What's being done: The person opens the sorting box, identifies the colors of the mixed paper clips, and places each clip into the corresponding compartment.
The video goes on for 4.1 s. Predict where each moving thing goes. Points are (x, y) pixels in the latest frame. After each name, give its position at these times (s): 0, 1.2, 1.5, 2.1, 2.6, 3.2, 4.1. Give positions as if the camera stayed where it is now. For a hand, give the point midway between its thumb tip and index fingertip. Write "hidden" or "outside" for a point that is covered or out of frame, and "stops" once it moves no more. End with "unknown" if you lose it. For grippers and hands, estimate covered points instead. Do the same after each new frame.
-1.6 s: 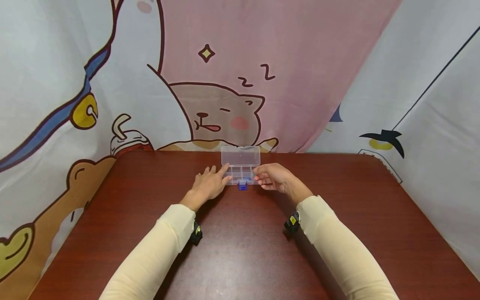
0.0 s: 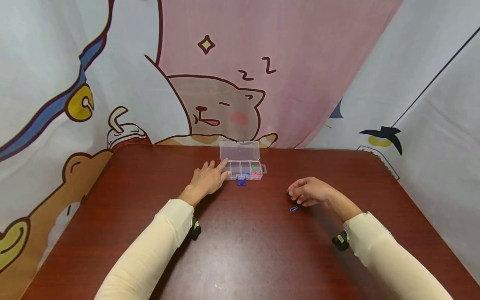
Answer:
blue paper clip: (293, 209) (293, 209) (293, 209) (293, 209) (293, 209) (272, 178) hidden
right hand: (294, 193) (300, 210) (300, 210) (300, 210) (300, 209) (279, 181) (255, 170)

